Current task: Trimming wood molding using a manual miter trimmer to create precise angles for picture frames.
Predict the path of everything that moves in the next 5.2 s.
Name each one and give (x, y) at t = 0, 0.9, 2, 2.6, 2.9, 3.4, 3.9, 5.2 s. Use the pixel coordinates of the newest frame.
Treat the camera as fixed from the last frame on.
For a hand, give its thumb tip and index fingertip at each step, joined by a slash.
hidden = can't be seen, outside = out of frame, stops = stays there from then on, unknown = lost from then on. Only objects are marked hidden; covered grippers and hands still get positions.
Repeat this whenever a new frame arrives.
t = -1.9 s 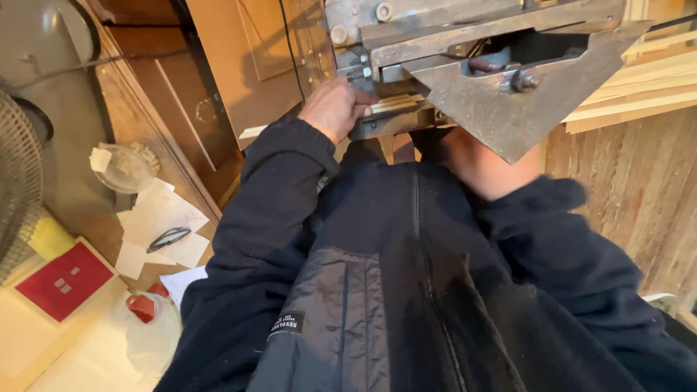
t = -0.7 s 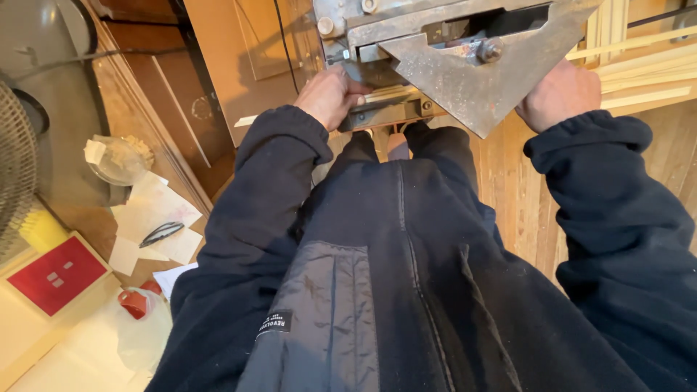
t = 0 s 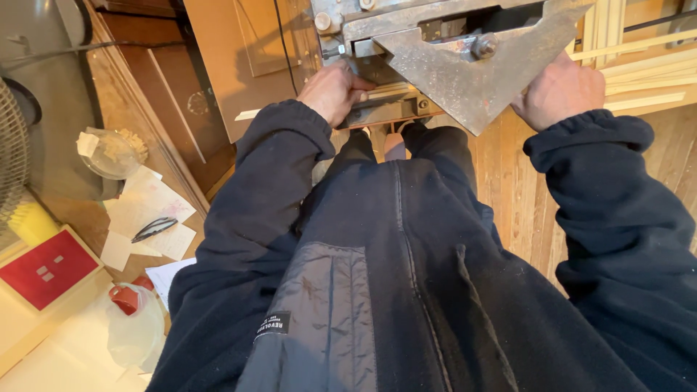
short pale wood molding strips: (390, 91) (386, 94) (381, 96) (377, 99) (380, 99) hidden hidden hidden
right hand: (501, 85)/(527, 57) (496, 90)/(526, 54) (484, 152)/(477, 130) (508, 71)/(501, 48) (496, 73)/(497, 53) (498, 77)/(503, 63) (501, 82)/(499, 73) (491, 71)/(494, 58)

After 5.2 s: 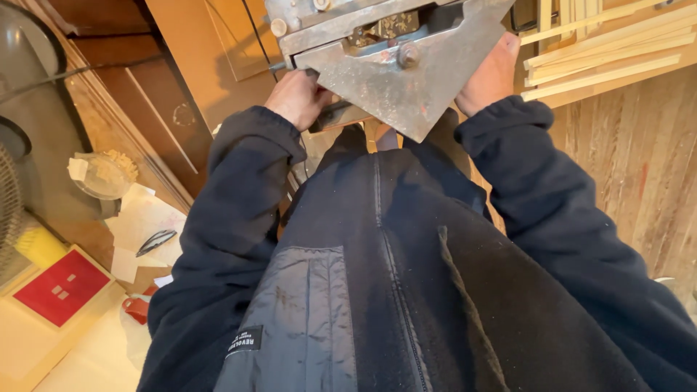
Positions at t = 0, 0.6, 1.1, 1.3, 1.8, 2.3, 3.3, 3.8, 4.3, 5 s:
left hand: (329, 96)/(324, 91) (330, 93)/(337, 81) (332, 94)/(337, 84) (330, 96)/(336, 88) stops
right hand: (446, 58)/(448, 45) (452, 45)/(453, 34) (449, 44)/(449, 30) (448, 46)/(450, 39) (452, 43)/(454, 37) (447, 52)/(450, 42) (450, 45)/(448, 40) (443, 54)/(449, 43) stops

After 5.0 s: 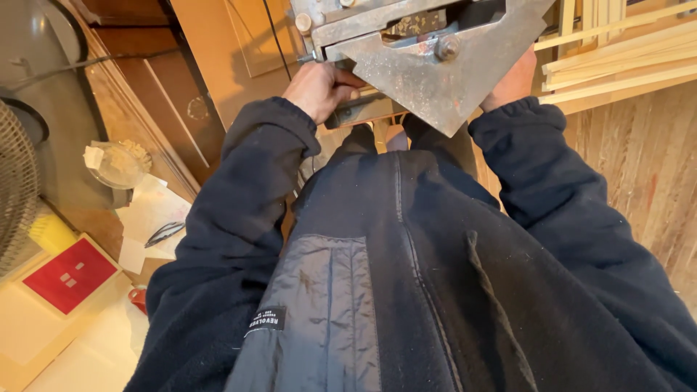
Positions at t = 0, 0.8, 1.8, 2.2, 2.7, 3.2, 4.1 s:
short pale wood molding strips: (369, 93) hidden (386, 85) (376, 92) (377, 91) (378, 88) (384, 92)
left hand: (351, 92)/(358, 82) (351, 82)/(357, 64) (365, 86)/(368, 77) (363, 90)/(364, 84) (361, 90)/(363, 82) (357, 93)/(358, 83) (357, 94)/(358, 85)
right hand: (469, 51)/(475, 36) (473, 50)/(475, 42) (481, 44)/(486, 40) (484, 45)/(489, 42) (484, 45)/(489, 45) (478, 53)/(476, 45) (478, 57)/(479, 41)

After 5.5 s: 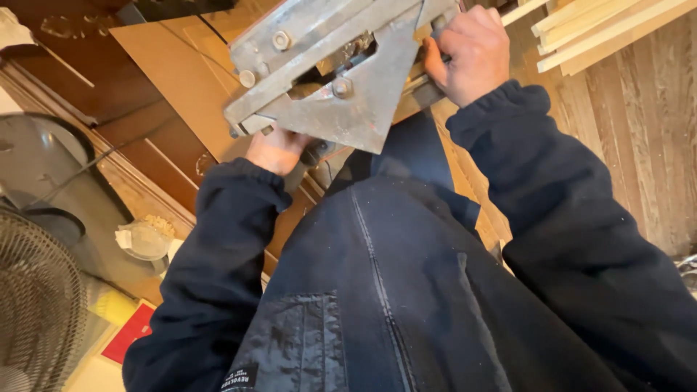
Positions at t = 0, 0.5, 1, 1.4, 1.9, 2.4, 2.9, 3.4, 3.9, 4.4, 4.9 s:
short pale wood molding strips: (414, 83) (420, 80) (420, 82) (382, 102) (339, 124) (340, 128) (347, 124) (349, 123) (348, 124) stops
left hand: (311, 132)/(311, 115) (315, 125)/(309, 101) (315, 129)/(306, 107) (316, 136)/(317, 122) (318, 134)/(324, 124) (322, 137)/(326, 127) (328, 130)/(334, 119) (328, 139)/(322, 120) (328, 141)/(323, 121) stops
right hand: (432, 44)/(445, 56) (439, 52)/(444, 53) (437, 55)/(451, 56) (426, 52)/(440, 52) (429, 60)/(428, 55) (422, 64)/(426, 56) (435, 56)/(447, 42) (470, 98)/(477, 83) (483, 116)/(482, 100) (492, 116)/(479, 100) (443, 46)/(418, 40)

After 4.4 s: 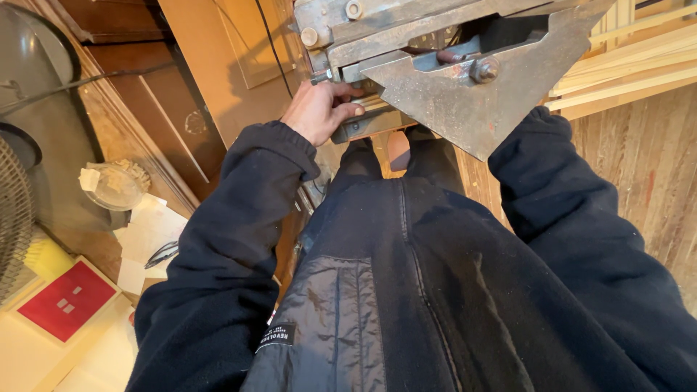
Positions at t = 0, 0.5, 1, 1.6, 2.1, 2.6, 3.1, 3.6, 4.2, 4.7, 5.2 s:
right hand: (510, 126)/(497, 111) (501, 43)/(470, 35) (502, 35)/(463, 35) (522, 32)/(464, 28) (534, 37)/(468, 39) (520, 38)/(460, 38) (515, 34)/(474, 28) (482, 55)/(485, 47) (499, 43)/(506, 37) (511, 41)/(529, 26) (511, 54)/(534, 36)

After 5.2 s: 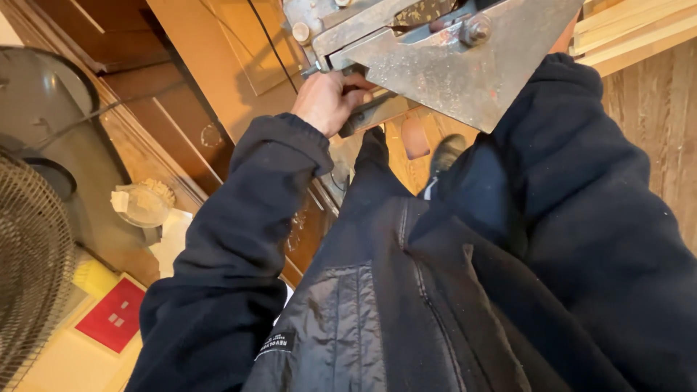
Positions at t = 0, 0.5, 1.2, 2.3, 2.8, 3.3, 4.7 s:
short pale wood molding strips: (378, 93) (380, 92) (383, 90) (384, 91) (363, 96) (358, 105) (290, 196)
left hand: (365, 94)/(365, 88) (363, 96)/(365, 88) (361, 97)/(362, 90) (361, 100)/(364, 94) (340, 107)/(344, 97) (335, 115)/(337, 107) (233, 207)/(237, 189)
right hand: (532, 17)/outside (511, 4)/outside (502, 6)/outside (497, 14)/(503, 22) (499, 19)/(503, 22) outside (483, 5)/outside

